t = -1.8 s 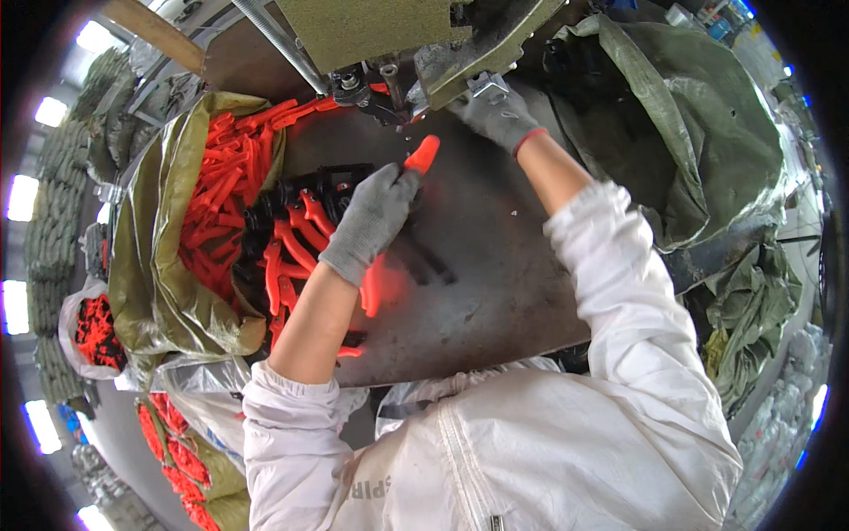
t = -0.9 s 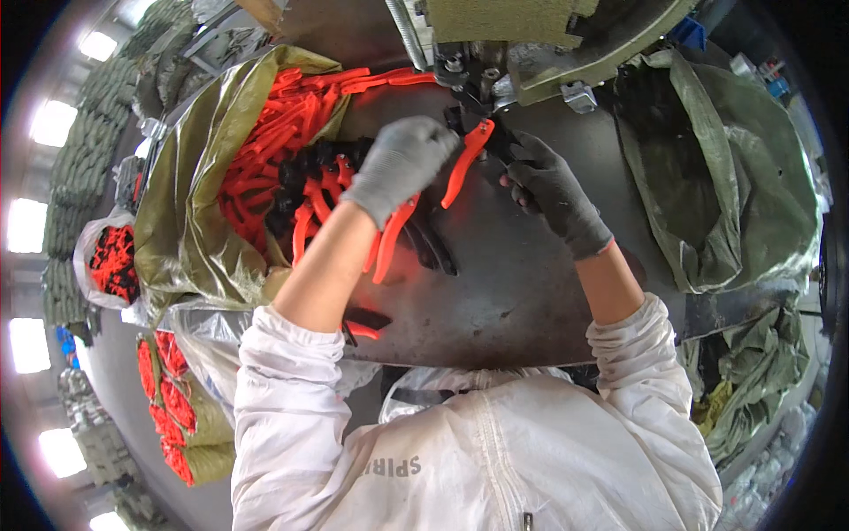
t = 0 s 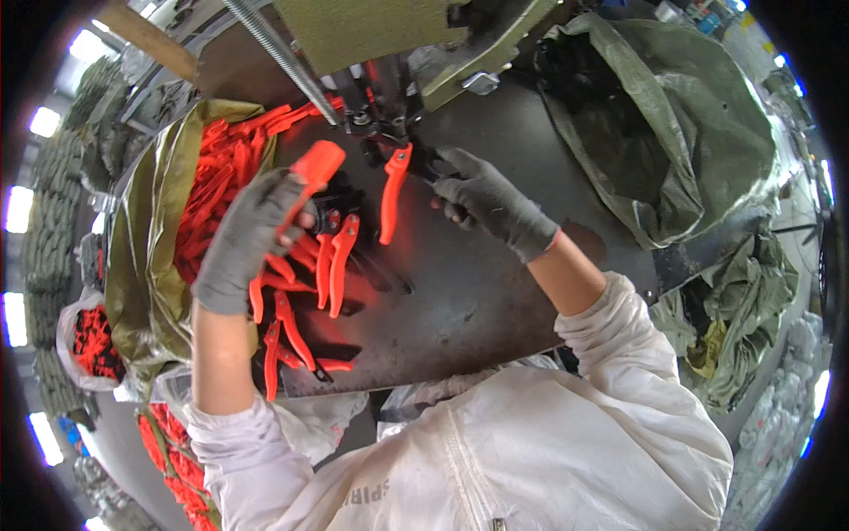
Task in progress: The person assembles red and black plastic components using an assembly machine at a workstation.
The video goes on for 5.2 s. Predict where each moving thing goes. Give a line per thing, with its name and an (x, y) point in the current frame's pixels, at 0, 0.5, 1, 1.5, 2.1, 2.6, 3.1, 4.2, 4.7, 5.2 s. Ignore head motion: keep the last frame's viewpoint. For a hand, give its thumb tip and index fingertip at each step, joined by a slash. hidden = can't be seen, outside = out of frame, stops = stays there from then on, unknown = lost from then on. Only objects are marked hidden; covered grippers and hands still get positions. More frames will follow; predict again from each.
red plastic handle: (391, 194) (382, 204) (373, 214) (363, 224) stops
black plastic tool body: (422, 161) (381, 259) (381, 259) (381, 259) (381, 259) hidden hidden hidden hidden hidden
red plastic handle: (302, 189) (374, 189) (389, 178) (378, 188) (401, 196) (373, 276) stops
black plastic tool body: hidden (516, 94) (429, 145) (425, 151) (428, 162) (397, 246) stops
red plastic handle: hidden hidden hidden hidden (246, 179) (408, 174) (390, 173) (378, 177) (401, 181) (392, 182)
black plastic tool body: hidden hidden hidden hidden hidden (543, 57) (507, 147) (417, 142) (427, 152) (420, 152)
left hand: (305, 182)/(311, 193) (374, 180)/(379, 191) (390, 150)/(402, 165) (214, 192)/(216, 188) (237, 197)/(238, 190) (412, 188)/(404, 196) (394, 151)/(403, 163) (386, 161)/(393, 168) (252, 172)/(253, 166) (172, 239)/(178, 230)
right hand: (438, 188)/(433, 157) (519, 82)/(524, 78) (445, 172)/(436, 132) (444, 175)/(434, 143) (446, 186)/(440, 158) (564, 59)/(563, 41) (501, 153)/(494, 119) (444, 157)/(431, 129) (444, 173)/(430, 150) (430, 175)/(414, 149)

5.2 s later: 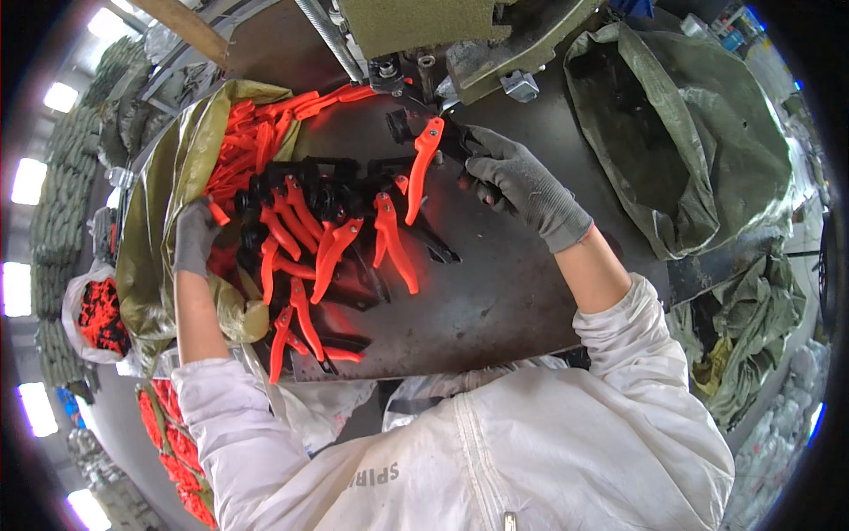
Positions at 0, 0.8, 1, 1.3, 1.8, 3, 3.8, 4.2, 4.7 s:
red plastic handle: (421, 169) hidden hidden hidden hidden hidden hidden hidden (331, 245)
red plastic handle: (218, 214) (431, 168) (419, 175) (420, 185) (452, 189) (399, 171) (419, 163) (429, 174) (429, 188)
black plastic tool body: hidden hidden hidden hidden hidden (521, 128) (454, 134) (453, 152) (450, 157)
left hand: (182, 216)/(189, 208) (442, 155)/(447, 170) (446, 169)/(435, 174) (433, 179)/(428, 189) (467, 180)/(459, 185) (411, 166)/(410, 171) (430, 142)/(436, 163) (381, 199)/(373, 192) (262, 372)/(259, 375)
right hand: (460, 165)/(444, 138) (448, 189)/(436, 154) (539, 142)/(541, 121) (676, 117)/(679, 101) (664, 120)/(657, 92) (546, 160)/(542, 116) (456, 156)/(439, 122) (464, 169)/(450, 139) (464, 177)/(449, 144)

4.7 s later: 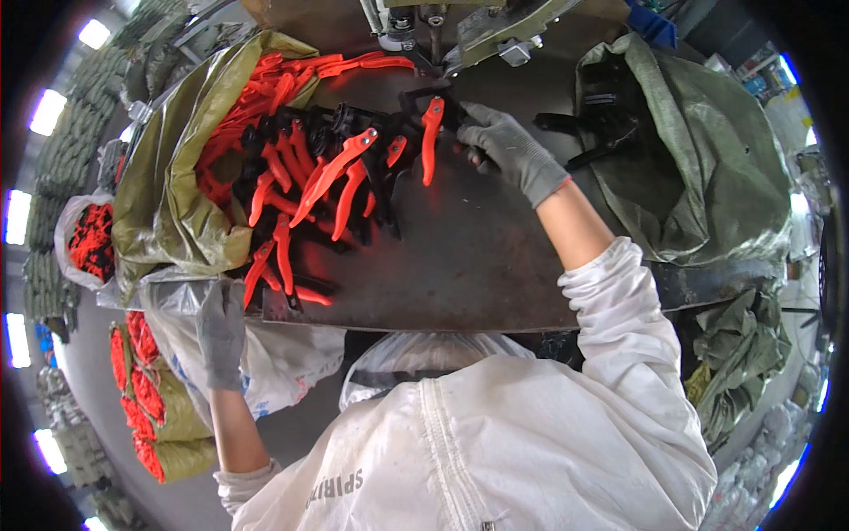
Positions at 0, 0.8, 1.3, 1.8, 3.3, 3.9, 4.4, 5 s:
red plastic handle: (430, 139) (384, 163) hidden hidden hidden hidden hidden hidden
black plastic tool body: (454, 115) (404, 127) hidden hidden hidden hidden hidden hidden
bunch of red and black assembled tools: (325, 179) (315, 173) (296, 168) (262, 154) (205, 358) hidden hidden hidden
red plastic handle: hidden hidden hidden hidden hidden hidden (393, 121) (383, 143)
black plastic tool body: hidden hidden hidden hidden hidden hidden (626, 134) (560, 103)
left hand: (238, 281)/(235, 289) (274, 211)/(284, 213) (286, 261)/(266, 248) (242, 183)/(243, 174) (214, 377)/(205, 370) (216, 201)/(222, 191) (389, 125)/(387, 107) (378, 136)/(371, 117)
right hand: (462, 132)/(455, 107) (413, 158)/(409, 138) (367, 126)/(365, 102) (299, 110)/(292, 101) (224, 344)/(217, 328) (415, 226)/(408, 207) (618, 159)/(625, 150) (554, 151)/(575, 110)

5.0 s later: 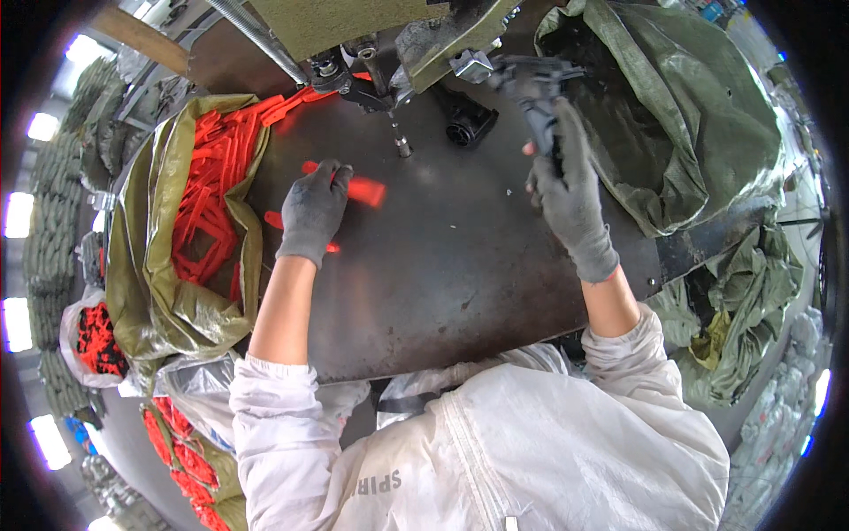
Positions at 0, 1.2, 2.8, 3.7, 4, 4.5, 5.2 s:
red plastic handle: (353, 187) (385, 159) (338, 297) stops
black plastic tool body: (537, 104) (416, 132) hidden (364, 252) stops
red plastic handle: (281, 223) (281, 223) (341, 197) (393, 164) (393, 173) (407, 165) (369, 241)
black plastic tool body: (462, 114) (462, 114) (430, 91) (415, 129) (416, 133) (421, 134) (393, 209)
red plastic handle: hidden hidden hidden hidden (248, 270) (251, 188) (378, 163)
left hand: (345, 180)/(332, 159) (395, 136)/(403, 155) (349, 183)/(361, 192) (219, 216)/(218, 214) (234, 291)/(230, 279) (259, 214)/(249, 209) (377, 155)/(392, 163)
right hand: (542, 162)/(556, 108) (425, 149)/(415, 120) (448, 95)/(444, 79) (427, 150)/(420, 122) (426, 152)/(423, 126) (430, 156)/(427, 127) (432, 163)/(422, 133)

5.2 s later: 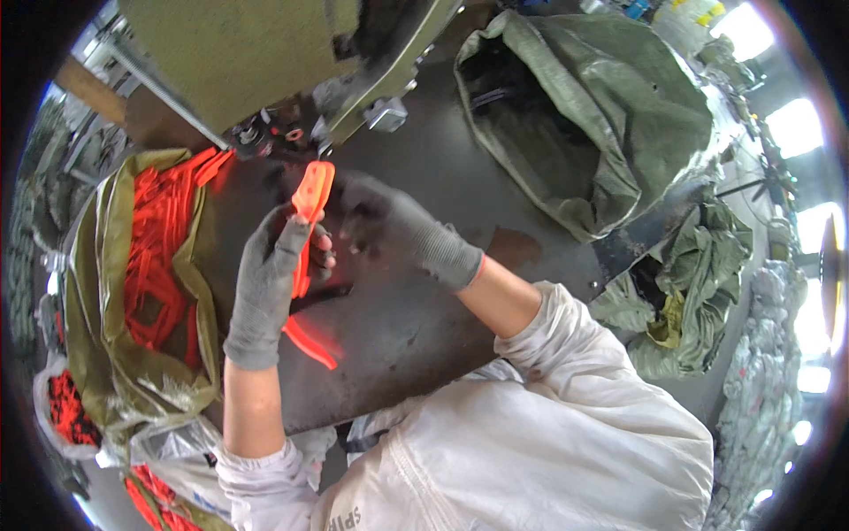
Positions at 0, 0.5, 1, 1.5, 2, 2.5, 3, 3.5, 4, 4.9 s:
red plastic handle: (309, 300) (296, 348) stops
black plastic tool body: (329, 260) (320, 308) stops
red plastic handle: (308, 219) (294, 261) (310, 214) (287, 244) (294, 245) (278, 286) (265, 324) (255, 358) stops
black plastic tool body: hidden (470, 115) (362, 156) (342, 179) (344, 181) (328, 223) (314, 264) (303, 301) stops
red plastic handle: hidden hidden hidden hidden (162, 292) (308, 224) (304, 217) (299, 222) (278, 245) hidden
black plastic tool body: hidden hidden (462, 131) (462, 131) (462, 131) (462, 131) (410, 137) (340, 175) (346, 173) (317, 273)
left hand: (304, 217)/(320, 220) (295, 246)/(305, 244) (313, 193)/(323, 196) (226, 255)/(220, 244) (174, 306)/(172, 290) (312, 211)/(333, 215) (301, 204)/(317, 209) (306, 199)/(315, 208) (199, 354)/(196, 345) (327, 221)/(329, 216)
right hand: (359, 214)/(346, 184) (509, 113)/(504, 96) (373, 175)/(364, 146) (352, 201)/(342, 177) (354, 206)/(347, 177) (350, 219)/(340, 185) (442, 164)/(420, 130) (345, 201)/(329, 167) (348, 202)/(336, 175) (452, 162)/(440, 140)

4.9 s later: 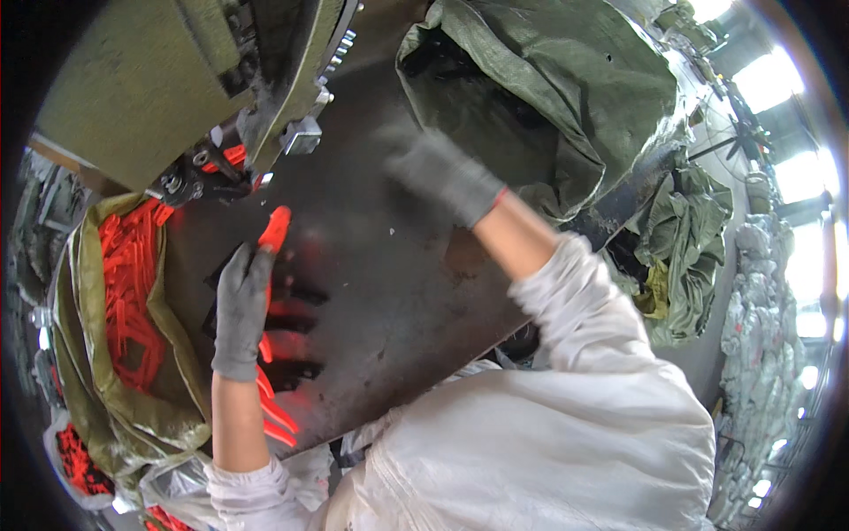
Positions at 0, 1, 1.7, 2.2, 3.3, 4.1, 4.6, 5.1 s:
red plastic handle: (272, 246) (248, 255) (266, 229) (260, 240) (279, 336) stops
black plastic tool body: hidden (400, 148) (295, 188) (297, 192) (289, 294) stops
red plastic handle: hidden hidden hidden hidden (249, 250) (261, 233) (254, 236) (284, 232)
black plastic tool body: hidden hidden hidden hidden (483, 142) (272, 203) (275, 204) (302, 196)
left hand: (275, 245)/(279, 238) (243, 250)/(254, 248) (270, 216)/(277, 225) (153, 370)/(146, 356) (244, 245)/(260, 243) (259, 224)/(267, 231) (254, 230)/(268, 228) (168, 270)/(166, 261)
right hand: (402, 163)/(387, 142) (443, 151)/(432, 130) (296, 218)/(283, 186) (296, 220)/(280, 192) (511, 170)/(506, 142) (279, 220)/(268, 191) (290, 218)/(274, 186) (315, 217)/(302, 190)

